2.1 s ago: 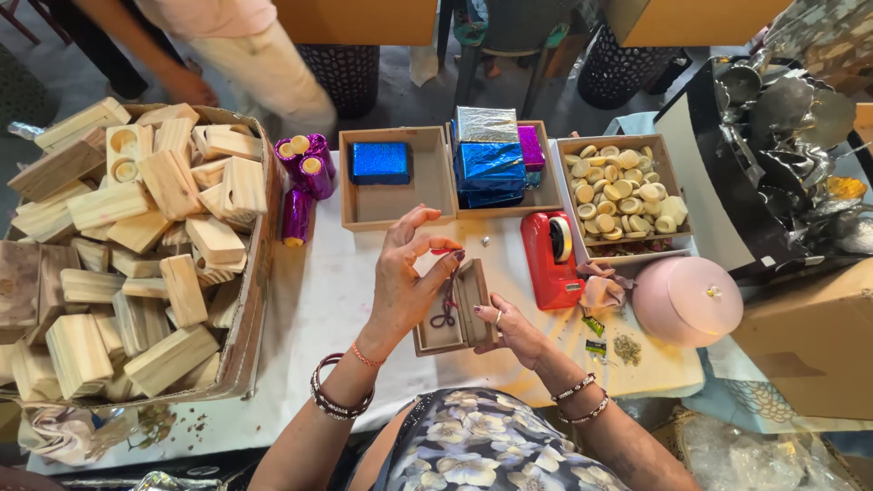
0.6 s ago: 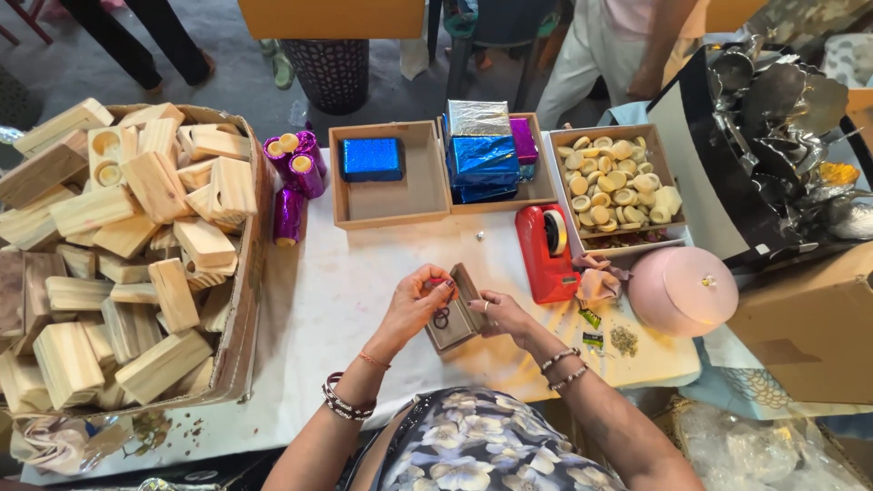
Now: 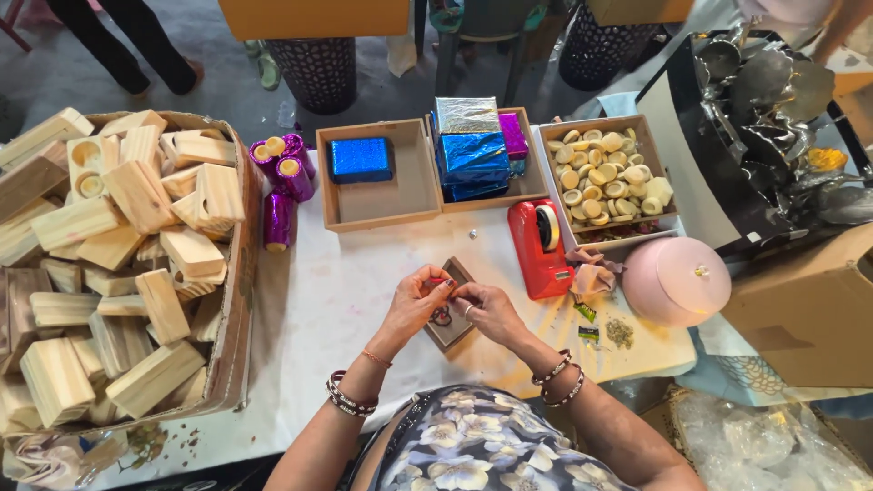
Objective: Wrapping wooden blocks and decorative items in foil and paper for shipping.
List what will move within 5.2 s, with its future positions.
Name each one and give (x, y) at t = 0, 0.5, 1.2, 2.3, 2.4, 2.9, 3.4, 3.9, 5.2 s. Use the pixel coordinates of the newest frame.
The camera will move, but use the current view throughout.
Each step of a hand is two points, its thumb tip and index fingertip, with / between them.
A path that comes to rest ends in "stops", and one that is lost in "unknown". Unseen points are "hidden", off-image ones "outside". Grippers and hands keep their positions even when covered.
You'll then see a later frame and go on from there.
dark red cord: (441, 300) (447, 301) (467, 281) (439, 293) (434, 305) (439, 292) (437, 285) (445, 298) (450, 310)
left hand: (450, 283)/(450, 284) (447, 275)/(449, 265) (448, 302)/(449, 287) (387, 264)/(394, 254) (402, 270)/(409, 261) (425, 301)/(434, 276) (406, 281)/(410, 270) (435, 298)/(445, 295) (442, 278)/(446, 272)
right hand: (455, 304)/(452, 301) (458, 298)/(450, 295) (481, 278)/(469, 276) (477, 308)/(473, 304) (470, 311)/(467, 297) (462, 289)/(454, 292) (475, 279)/(466, 282) (473, 270)/(461, 272) (459, 318)/(462, 316)

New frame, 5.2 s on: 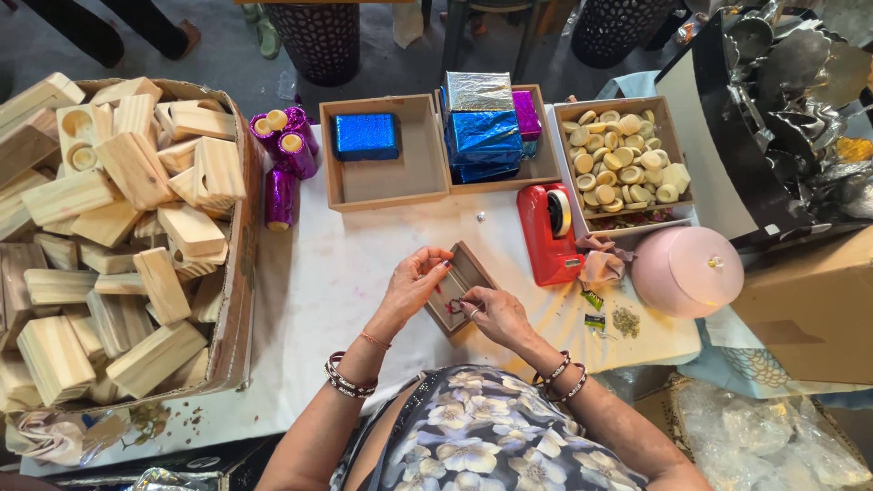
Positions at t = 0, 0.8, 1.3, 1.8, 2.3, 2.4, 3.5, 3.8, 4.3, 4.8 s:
small brown hinged box: (457, 289) (457, 289) (457, 286) (450, 296) (451, 296) (452, 296) (447, 270) stops
left hand: (447, 265)/(452, 259) (429, 287)/(439, 277) (422, 288)/(429, 276) (411, 297)/(404, 287) (415, 295)/(411, 283) (435, 312)/(427, 287) (417, 331)/(397, 295) (413, 334)/(393, 301) (407, 333)/(389, 305) (414, 381)/(407, 352)
right hand: (463, 306)/(466, 303) (469, 311)/(470, 307) (497, 292)/(506, 275) (469, 293)/(462, 281) (459, 349)/(449, 308) (460, 354)/(449, 309) (481, 319)/(474, 288) (491, 325)/(480, 300) (489, 331)/(477, 309) (491, 321)/(479, 299)

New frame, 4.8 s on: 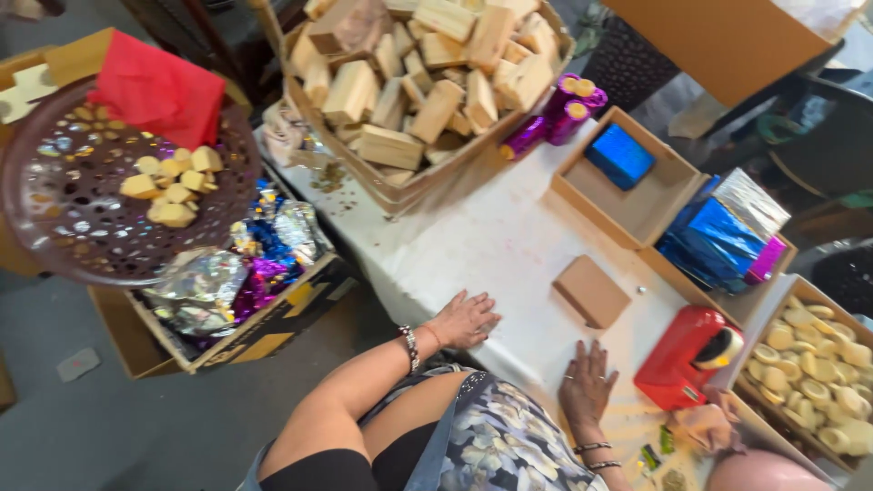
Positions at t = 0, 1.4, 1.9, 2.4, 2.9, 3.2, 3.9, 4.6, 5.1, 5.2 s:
large orange and silver foil sheet: (195, 291) (107, 219) (218, 273) (192, 301) (233, 291) (264, 286) (157, 295) (96, 305) stops
small orange and silver foil scrap: hidden hidden hidden hidden hidden hidden hidden (283, 276) (276, 222) (281, 235)
left hand: (483, 338)/(497, 316) (101, 216)/(103, 196) (318, 299)/(334, 279) (331, 330)/(332, 298) (262, 316)/(234, 293) (265, 311)/(245, 285) (309, 305)/(307, 277) (290, 302)/(277, 270) (312, 247)/(277, 219) (297, 242)/(293, 246)
right hand: (573, 364)/(581, 341) (575, 360)/(588, 339) (440, 311)/(444, 279) (366, 298)/(350, 288) (389, 289)/(368, 277) (379, 292)/(368, 283) (356, 303)/(350, 290) (332, 286)/(319, 257) (343, 289)/(340, 268) (343, 290)/(338, 270)

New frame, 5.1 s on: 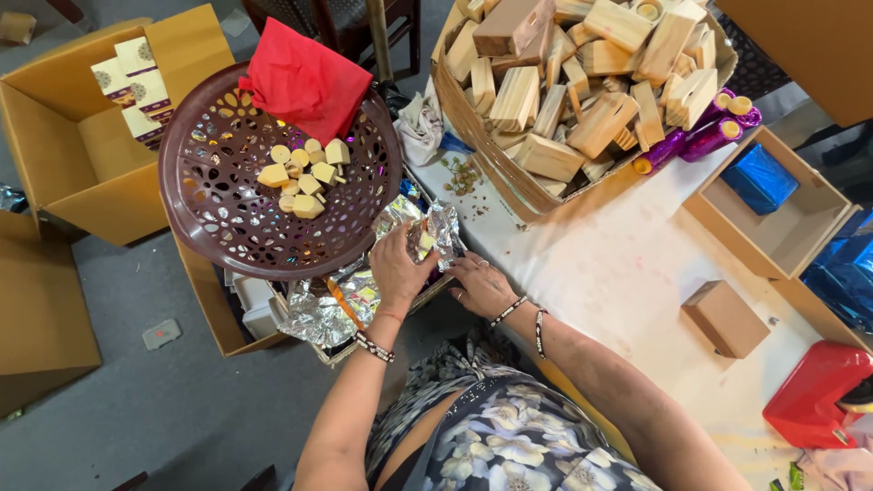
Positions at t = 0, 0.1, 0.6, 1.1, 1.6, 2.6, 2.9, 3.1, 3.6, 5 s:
small orange and silver foil scrap: (406, 225) (400, 237) (418, 278) (397, 268) (406, 238) (378, 248) (375, 250) (377, 252) (382, 257) hidden
blue and silver foil sheet: (443, 235) (443, 235) (443, 235) (431, 243) (446, 255) (471, 245) (492, 258) (515, 256) (529, 254) (573, 241)
left hand: (437, 252)/(405, 222) (412, 244)/(407, 248) (426, 308)/(421, 296) (379, 279)/(382, 273) (441, 265)/(418, 240) (401, 274)/(388, 245) (399, 272)/(383, 249) (401, 272)/(383, 252) (379, 277)/(355, 251) (397, 248)/(407, 240)
right hand: (454, 294)/(450, 273) (455, 296)/(449, 275) (427, 280)/(431, 270) (442, 282)/(440, 285) (441, 295)/(440, 290) (505, 281)/(496, 278) (533, 292)/(528, 296) (569, 293)/(560, 294) (597, 296)/(588, 295) (649, 286)/(643, 288)

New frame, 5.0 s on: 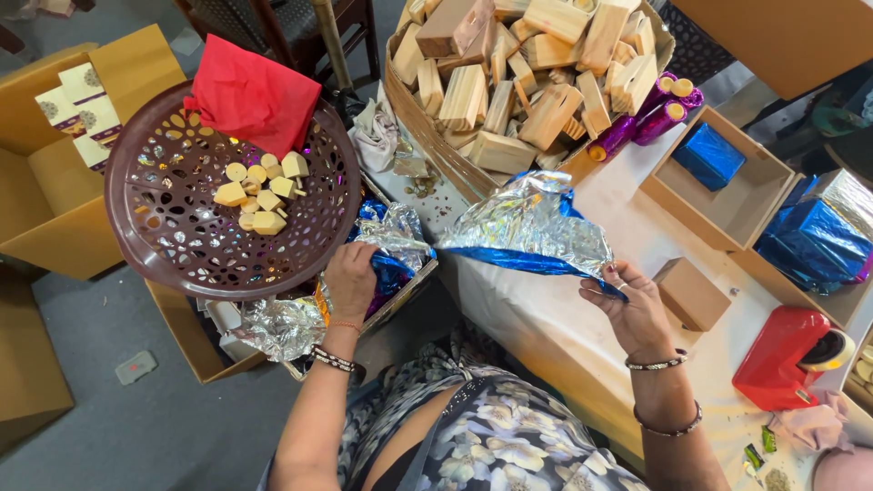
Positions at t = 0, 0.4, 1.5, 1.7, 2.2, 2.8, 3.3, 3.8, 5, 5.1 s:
blue and silver foil sheet: (529, 233) (533, 246) (588, 261) (590, 262) (570, 258) (559, 258) (571, 273) (565, 284) stops
crumpled blue and silver foil scrap: (390, 239) (392, 237) (387, 232) (389, 232) (356, 233) (364, 231) (376, 241) (366, 234) (379, 232) (378, 232)
left hand: (365, 256)/(375, 247) (385, 261)/(389, 257) (377, 260)/(373, 241) (391, 260)/(379, 230) (259, 342)/(186, 369) (381, 264)/(370, 256) (383, 275)/(375, 258) (366, 271)/(353, 255) (354, 239)/(346, 234) (349, 241)/(339, 238)
right hand: (612, 269)/(607, 271) (618, 286)/(611, 288) (671, 303)/(663, 302) (669, 303)/(660, 300) (649, 293)/(638, 290) (637, 295)/(628, 294) (643, 312)/(632, 310) (637, 324)/(624, 322) stops

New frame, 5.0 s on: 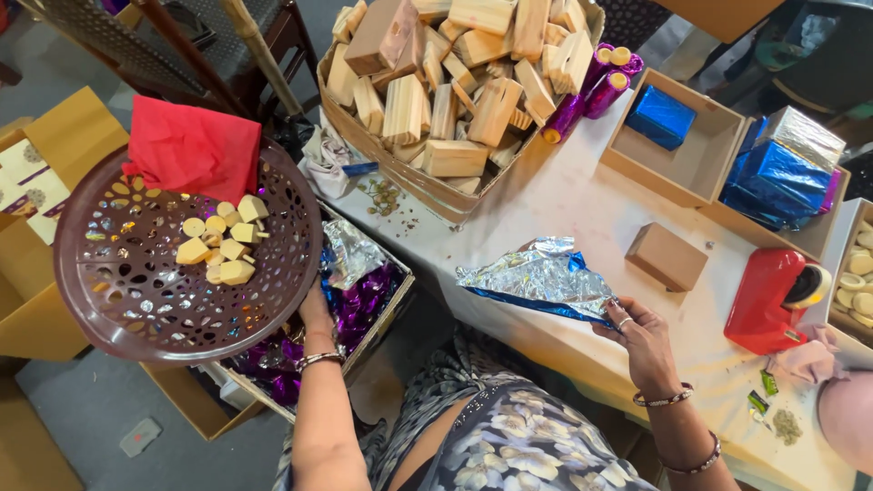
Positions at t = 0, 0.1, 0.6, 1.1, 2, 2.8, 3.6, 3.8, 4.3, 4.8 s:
blue and silver foil sheet: (542, 280) (543, 282) (546, 270) (600, 282) (762, 326) (816, 305) (794, 314) (808, 305) (809, 311) (812, 297)
crumpled blue and silver foil scrap: (346, 256) (346, 257) (356, 272) (356, 272) hidden hidden hidden hidden hidden hidden
left hand: (322, 270)/(314, 265) (317, 273)/(307, 271) (323, 316)/(311, 305) (552, 272)/(552, 239) (767, 289)/(761, 279) (806, 271)/(810, 262) (789, 280)/(789, 275) (789, 278)/(790, 273) (805, 293)/(787, 284) (814, 292)/(799, 283)
right hand: (615, 306)/(604, 306) (616, 308)/(604, 307) (620, 298)/(609, 301) (661, 337)/(655, 327) (792, 352)/(834, 316) (839, 307)/(871, 291) (835, 302)/(838, 299) (843, 301)/(864, 284) (830, 294)/(840, 289) (838, 296)/(844, 292)

